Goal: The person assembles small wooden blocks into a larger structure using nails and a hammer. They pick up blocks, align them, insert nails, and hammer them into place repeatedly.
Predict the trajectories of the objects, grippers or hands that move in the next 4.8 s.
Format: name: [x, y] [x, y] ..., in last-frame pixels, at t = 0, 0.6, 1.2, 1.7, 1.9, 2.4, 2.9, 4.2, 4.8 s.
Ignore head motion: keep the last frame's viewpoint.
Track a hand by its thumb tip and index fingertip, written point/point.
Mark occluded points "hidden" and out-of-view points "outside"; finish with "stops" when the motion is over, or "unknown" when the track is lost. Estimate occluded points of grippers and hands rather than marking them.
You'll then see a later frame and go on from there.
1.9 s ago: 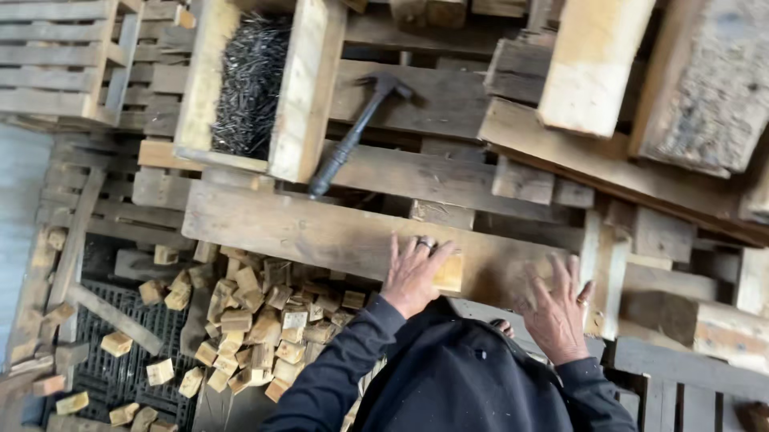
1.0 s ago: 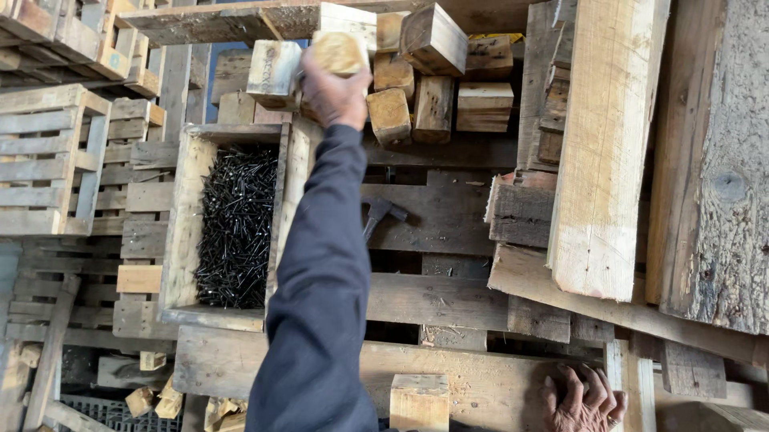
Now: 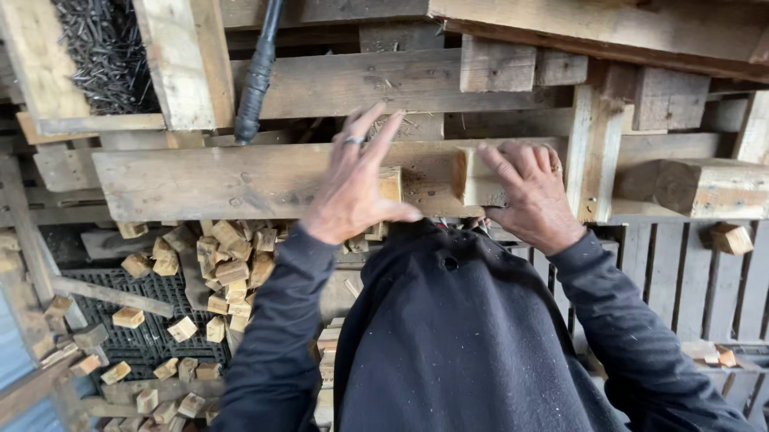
small yellowish wooden block: [384, 192] [382, 193] [374, 197] [344, 205] stops
pale wooden block: [490, 176] [418, 189] [531, 192] [547, 187] [543, 192] [543, 192] [543, 192] hidden hidden
light orange wooden plank: outside outside outside outside outside outside [481, 227] [483, 179] [478, 182]
left hand: [419, 223]/[394, 117] [384, 219]/[371, 163] [370, 223]/[365, 167] [475, 83]/[437, 14] outside [483, 0]/outside [402, 259]/[439, 202] [460, 224]/[492, 155] [650, 237]/[720, 180]
right hand: [481, 217]/[486, 144] [435, 215]/[403, 166] [546, 206]/[524, 164] [483, 220]/[498, 178] [457, 220]/[459, 191] [571, 243]/[601, 210] [724, 256]/[708, 238] outside [652, 215]/[687, 188]

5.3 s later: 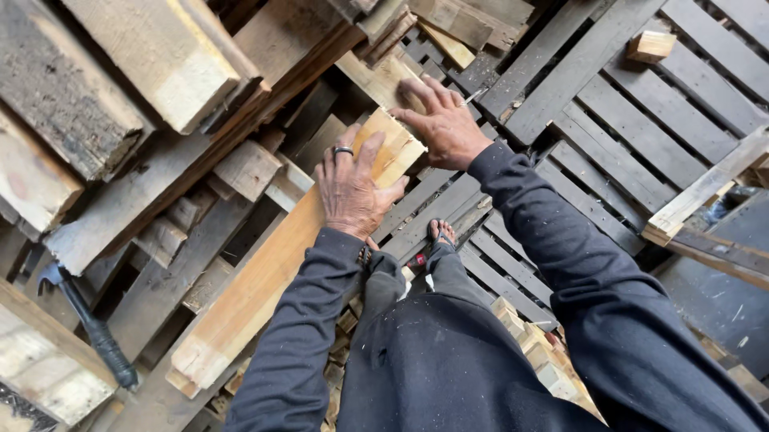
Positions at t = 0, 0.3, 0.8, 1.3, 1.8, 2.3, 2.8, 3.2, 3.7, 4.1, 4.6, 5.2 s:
light orange wooden plank: [294, 252] [295, 253] [304, 247] [336, 202] stops
handful of dark nails: hidden hidden hidden hidden hidden hidden hidden [19, 364] [28, 388] [37, 390] [31, 385] [43, 383]
left hand: [403, 185]/[380, 134] [403, 185]/[383, 137] [416, 173]/[393, 120] [366, 300]/[346, 284] [140, 406]/[134, 398] [5, 409]/outside [26, 397]/[19, 398] outside/[10, 368] outside [0, 403]/[2, 393] outside [7, 398]/[6, 387]
right hand: [428, 152]/[391, 113] [429, 154]/[390, 118] [447, 147]/[413, 103] [430, 238]/[418, 214] [247, 344]/[236, 343] [50, 369]/[42, 364] [90, 333]/[74, 331] [33, 359]/[40, 349] [78, 348]/[61, 340] [34, 350]/[44, 341] [10, 371]/[18, 358] [33, 350]/[37, 339]

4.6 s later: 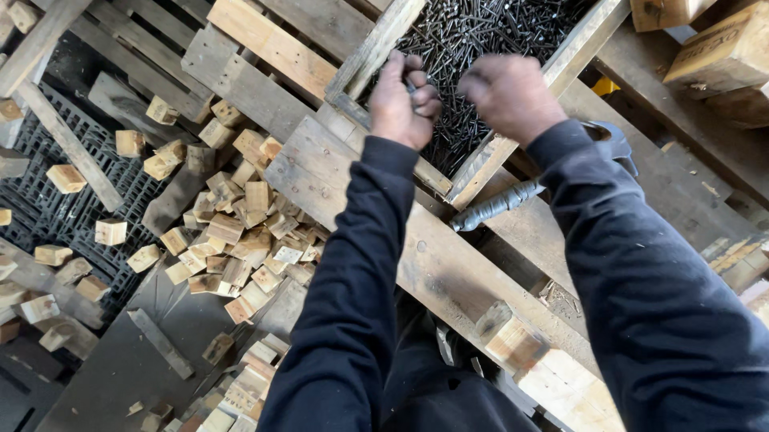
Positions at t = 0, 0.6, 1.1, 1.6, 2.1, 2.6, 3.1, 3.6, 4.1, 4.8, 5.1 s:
claw hammer: [529, 192] [529, 192] [529, 192] [529, 192] [529, 192] [544, 176] [590, 308] outside outside outside outside
handful of dark nails: [411, 91] [415, 109] [441, 110] [468, 110] [503, 254] [486, 239] [476, 335] outside outside outside outside
left hand: [395, 42]/[417, 54] [396, 60]/[414, 63] [436, 29]/[481, 34] [448, 63]/[469, 76] [513, 227]/[515, 227] [479, 216]/[491, 215] [472, 341]/[486, 322] outside outside outside outside
right hand: [452, 85]/[459, 87] [463, 100]/[472, 98] [458, 80]/[453, 70] [502, 56]/[495, 54] [519, 242]/[514, 238] [528, 173]/[530, 204] [653, 425]/[623, 390] outside outside outside outside

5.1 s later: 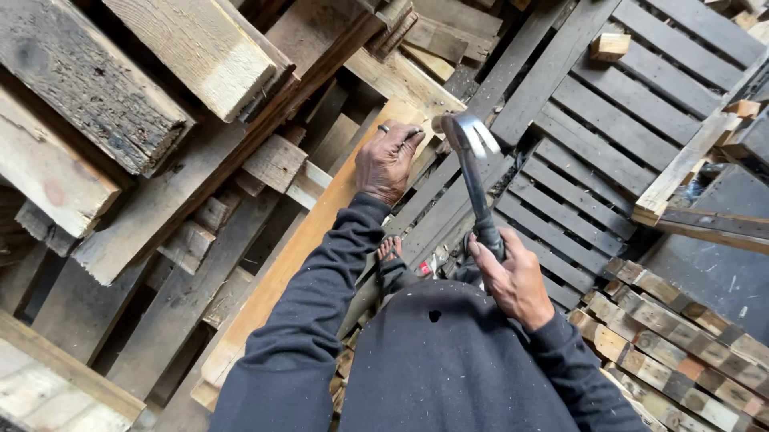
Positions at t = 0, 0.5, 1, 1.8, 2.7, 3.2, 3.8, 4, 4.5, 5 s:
claw hammer: [477, 192] [540, 175] [724, 239] [527, 168] [493, 167] [460, 168] [480, 167] [507, 170] [500, 166] [514, 153]
handful of dark nails: [408, 136] [405, 141] [368, 116] [349, 115] [345, 121] [331, 126] [366, 121] [371, 124] [362, 121] [381, 124]
left hand: [422, 136]/[417, 129] [412, 133]/[417, 116] [371, 109]/[370, 100] [356, 109]/[357, 106] [355, 101]/[355, 113] [343, 110]/[337, 118] [387, 111]/[383, 106] [387, 115]/[384, 109] [379, 111]/[376, 106] [401, 114]/[396, 105]
right hand: [479, 250]/[481, 239] [514, 248]/[512, 239] [651, 258]/[614, 228] [499, 221]/[503, 219] [479, 219]/[494, 220] [460, 226]/[473, 226] [477, 231]/[482, 221] [479, 242]/[489, 233] [477, 230]/[483, 232] [474, 223]/[484, 220]

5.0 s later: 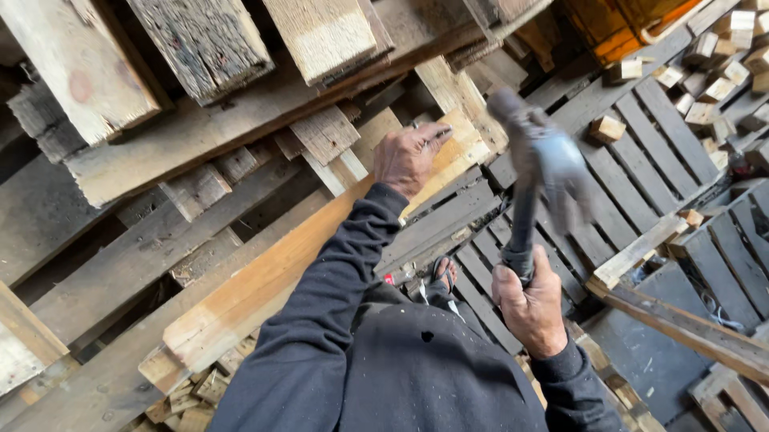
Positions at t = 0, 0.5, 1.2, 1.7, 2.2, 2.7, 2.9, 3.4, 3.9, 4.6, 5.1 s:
light orange wooden plank: [317, 244] [317, 244] [317, 244] [317, 244] [317, 244] [317, 244] [317, 244] [313, 234] [322, 242] [344, 221] [349, 230]
claw hammer: [525, 204] [601, 244] [574, 172] [600, 150] [501, 171] [472, 222] [425, 227] [249, 193] [266, 98] [328, 146] [328, 146]
handful of dark nails: [427, 140] [388, 115] [382, 111] [383, 108] [382, 101] [246, 214] hidden hidden hidden hidden hidden
left hand: [450, 138]/[446, 128] [396, 112]/[399, 103] [389, 108]/[392, 107] [389, 107]/[385, 89] [387, 96]/[388, 88] [275, 194]/[259, 215] [316, 264]/[255, 239] [344, 267]/[286, 216] [349, 281]/[298, 227] [340, 256]/[288, 207] [334, 264]/[283, 220]
right hand: [499, 259]/[505, 258] [571, 241]/[559, 234] [597, 248]/[589, 257] [583, 223]/[577, 230] [503, 229]/[507, 238] [484, 272]/[487, 273] [454, 279]/[455, 259] [330, 208]/[315, 156] [311, 147]/[291, 125] [360, 227]/[309, 240] [362, 224]/[315, 222]

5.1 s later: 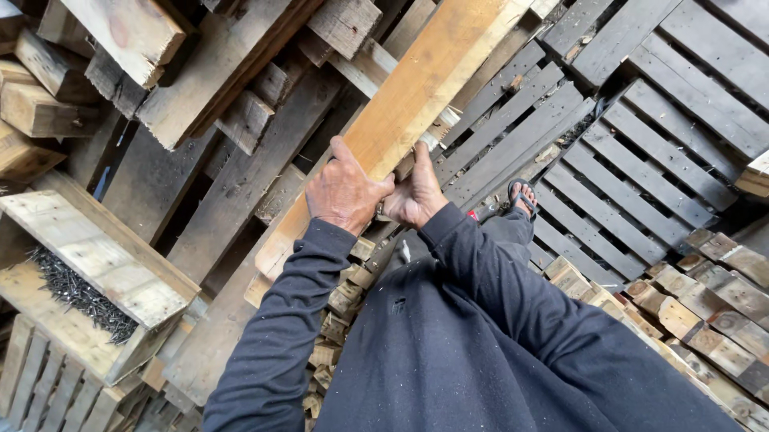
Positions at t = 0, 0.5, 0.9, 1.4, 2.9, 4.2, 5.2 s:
pale wooden block: [406, 164] [422, 162] [422, 167] [422, 162] [423, 152] [425, 157] [324, 108]
light orange wooden plank: [394, 124] [391, 127] [400, 122] [395, 121] [398, 123] [405, 124] [370, 129]
left hand: [394, 178]/[334, 141] [399, 186]/[341, 140] [410, 195]/[343, 145] [404, 183]/[342, 139] [399, 170]/[349, 134] [408, 178]/[351, 131] [312, 120]/[314, 114]
right hand: [419, 132]/[371, 144] [426, 128]/[375, 148] [429, 130]/[386, 152] [425, 122]/[381, 150] [441, 120]/[380, 150] [438, 122]/[381, 150] outside

